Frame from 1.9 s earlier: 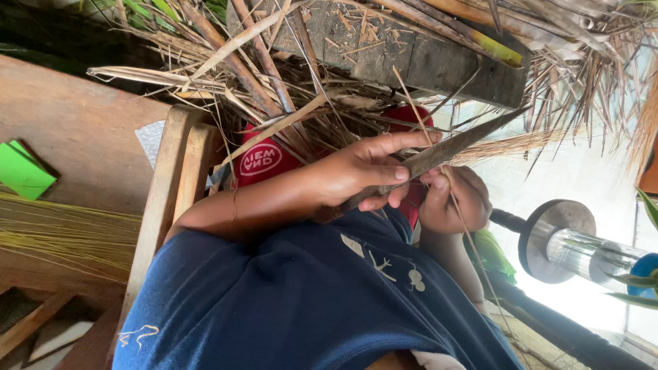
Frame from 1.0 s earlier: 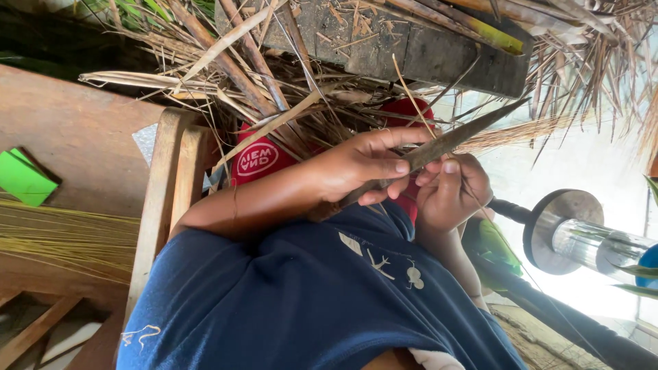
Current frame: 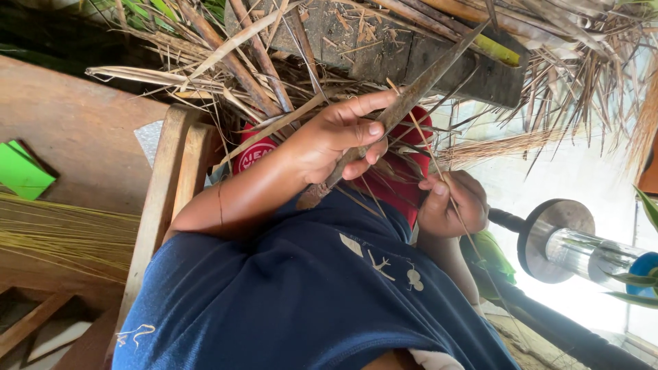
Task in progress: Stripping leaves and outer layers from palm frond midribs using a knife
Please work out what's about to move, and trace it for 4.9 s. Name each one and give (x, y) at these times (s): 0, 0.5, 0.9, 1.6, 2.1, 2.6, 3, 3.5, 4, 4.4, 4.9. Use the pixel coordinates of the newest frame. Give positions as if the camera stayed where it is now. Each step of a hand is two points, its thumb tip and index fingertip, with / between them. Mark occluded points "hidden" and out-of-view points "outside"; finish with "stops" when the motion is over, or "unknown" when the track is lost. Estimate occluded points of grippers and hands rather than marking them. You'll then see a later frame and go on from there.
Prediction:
knife: (396, 112) (372, 115) (416, 158) (400, 156) (390, 156) (400, 156) (396, 147) (367, 112) (359, 108) (363, 61) (362, 33)
thin tan palm midrib: (463, 224) (474, 223) (451, 215) (452, 235) (456, 239) (458, 235) (468, 234) (505, 219) (496, 147) (553, 147) (565, 150)
left hand: (376, 133)/(398, 94) (370, 114)/(385, 74) (398, 168)/(425, 136) (390, 168)/(419, 135) (383, 163)/(413, 128) (389, 165)/(417, 133) (382, 156)/(409, 121) (364, 117)/(373, 92) (360, 110)/(366, 90) (366, 59)/(369, 40) (360, 35)/(363, 25)
right hand: (439, 184)/(445, 174) (453, 177)/(451, 157) (425, 161)/(433, 152) (420, 168)/(418, 159) (421, 170)/(418, 163) (419, 174)/(422, 162) (426, 172)/(428, 160) (445, 172)/(436, 163) (497, 168)/(469, 169) (537, 158)/(534, 148) (563, 151)/(560, 147)

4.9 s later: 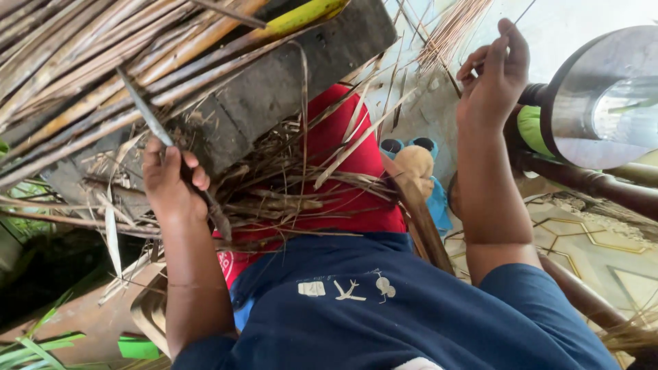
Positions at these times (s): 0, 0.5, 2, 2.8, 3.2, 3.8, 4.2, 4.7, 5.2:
knife: (171, 147) (176, 146) (19, 350) (199, 310) (209, 294) (144, 232) (71, 270) (87, 299) (198, 253)
dried palm leaflet with yellow end: (211, 57) (211, 57) (125, 130) (162, 212) (167, 213) (101, 243) (162, 197) outside (108, 301)
thin palm midrib with yellow end: hidden hidden hidden hidden hidden hidden hidden (345, 97) (274, 164)
left hand: (172, 149)/(163, 142) (175, 147)/(170, 143) outside/(18, 348) (201, 320)/(188, 301) (209, 306)/(200, 283) (158, 249)/(133, 222) (76, 269)/(55, 243) (52, 287)/(5, 273) (205, 243)/(175, 222)
right hand: (503, 37)/(503, 23) (487, 19)/(487, 10) (299, 86)/(280, 38) (265, 215)/(276, 226) (268, 216)/(267, 217) (262, 234)/(262, 229) (372, 191)/(379, 193) (393, 184)/(383, 157) (233, 270)/(236, 261)

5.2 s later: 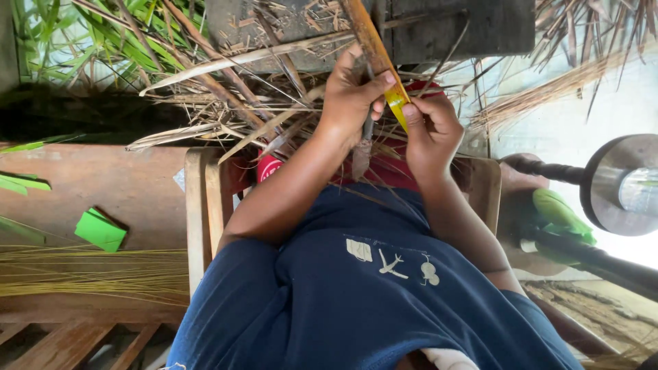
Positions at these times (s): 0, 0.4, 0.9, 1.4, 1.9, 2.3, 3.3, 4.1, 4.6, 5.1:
knife: (370, 87) (366, 72) (288, 91) (303, 140) (273, 175) (282, 174) (427, 124) (410, 102) (369, 75) (308, 47)
dried palm leaflet with yellow end: (365, 36) (354, 38) (273, 44) (313, 72) (313, 49) stops
thin palm midrib with yellow end: (503, 31) (463, 28) (473, 68) (399, 39) (371, 44) (441, 28) (380, 25) (383, 24) (357, 35) (363, 75)
left hand: (392, 76)/(381, 46) (374, 95)/(355, 61) (306, 117)/(277, 76) (302, 139)/(322, 110) (281, 176)/(312, 170) (283, 173)/(317, 163) (411, 137)/(433, 104) (398, 112)/(409, 77) (362, 83)/(365, 52) (308, 45)/(301, 17)
right hand: (407, 105)/(412, 101) (439, 89)/(428, 90) (475, 96)/(472, 84) (412, 100)/(403, 98) (422, 115)/(418, 105) (461, 103)/(453, 101) (435, 118)/(431, 131) (433, 124)/(427, 122) (440, 157)/(438, 146) (480, 180)/(478, 177)

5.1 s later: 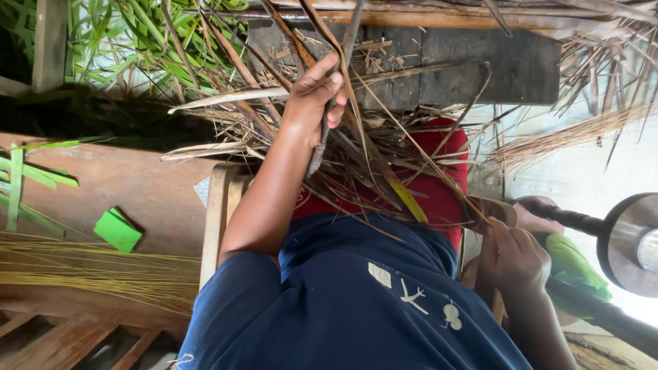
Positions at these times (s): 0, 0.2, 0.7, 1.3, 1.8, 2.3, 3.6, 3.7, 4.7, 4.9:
knife: (337, 82) (316, 73) (257, 71) (411, 141) (425, 170) (422, 174) (337, 101) (326, 90) (381, 127) (391, 146)
thin palm midrib with yellow end: (386, 111) (391, 116) (420, 106) (471, 89) (397, 89) (405, 92) (382, 112) (380, 115) (440, 79) (430, 74)
left hand: (338, 82)/(333, 55) (317, 64)/(312, 42) (239, 45)/(234, 31) (407, 154)/(412, 110) (407, 181)/(431, 152) (406, 183)/(431, 154) (341, 94)/(344, 62) (327, 86)/(328, 52) (377, 142)/(390, 130) (387, 152)/(404, 127)
right hand: (494, 225)/(491, 221) (503, 222)/(512, 228) (600, 230)/(586, 219) (459, 165)/(447, 162) (429, 164)/(422, 177) (430, 176)/(426, 179) (444, 210)/(437, 213) (457, 218)/(450, 221) (451, 155)/(440, 156) (443, 159)/(443, 128)

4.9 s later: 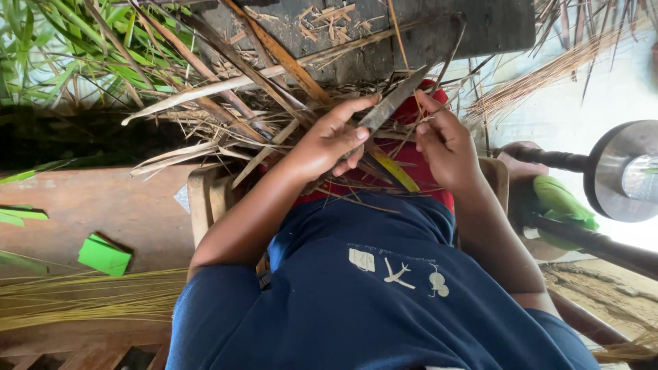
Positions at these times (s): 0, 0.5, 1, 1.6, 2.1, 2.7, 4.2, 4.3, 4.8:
knife: (368, 123) (381, 131) (332, 95) (264, 77) (244, 83) (354, 134) (365, 126) (351, 116) (252, 92)
thin palm midrib with yellow end: (397, 36) (347, 51) (354, 80) (359, 83) (428, 80) (547, 209) (336, 76) (341, 79) (405, 106)
left hand: (365, 130)/(378, 101) (371, 140)/(388, 111) (328, 108)/(335, 68) (262, 69)/(261, 38) (246, 60)/(249, 52) (352, 143)/(353, 138) (356, 138)/(367, 102) (344, 130)/(354, 95) (247, 75)/(237, 35)
right hand: (424, 126)/(420, 94) (410, 143)/(400, 130) (436, 174)/(423, 162) (524, 199)/(518, 189) (580, 171)/(569, 163) (607, 222)/(605, 205) (434, 170)/(435, 163) (451, 175)/(452, 167) (550, 170)/(548, 164)

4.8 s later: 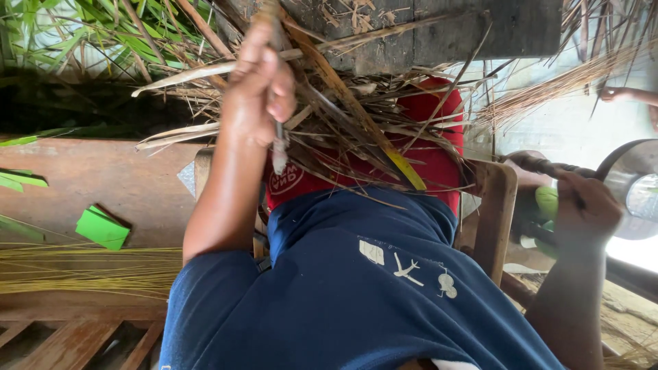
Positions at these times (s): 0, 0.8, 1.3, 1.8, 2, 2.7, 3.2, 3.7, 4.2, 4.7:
knife: (273, 72) (267, 71) (356, 103) (361, 129) (367, 123) (386, 127) (391, 132) (405, 151) (389, 139) (345, 91)
thin palm midrib with yellow end: (422, 103) (602, 145) (523, 104) (506, 135) (547, 150) (499, 163) (480, 181) (457, 220) (448, 215) (451, 216)
left hand: (271, 54)/(264, 11) (265, 51)/(261, 32) (354, 109)/(355, 76) (369, 130)/(371, 110) (366, 130)/(368, 117) (380, 131)/(395, 100) (386, 139)/(403, 105) (398, 156)/(420, 118) (382, 141)/(403, 108) (336, 91)/(347, 57)
right hand: (563, 179)/(562, 173) (591, 167)/(602, 164) (491, 126)/(498, 111) (444, 119)/(457, 118) (498, 104)/(507, 110) (440, 133)/(438, 124) (433, 135)/(419, 131) (409, 150)/(413, 141) (406, 147)/(407, 139) (405, 142)/(411, 139)

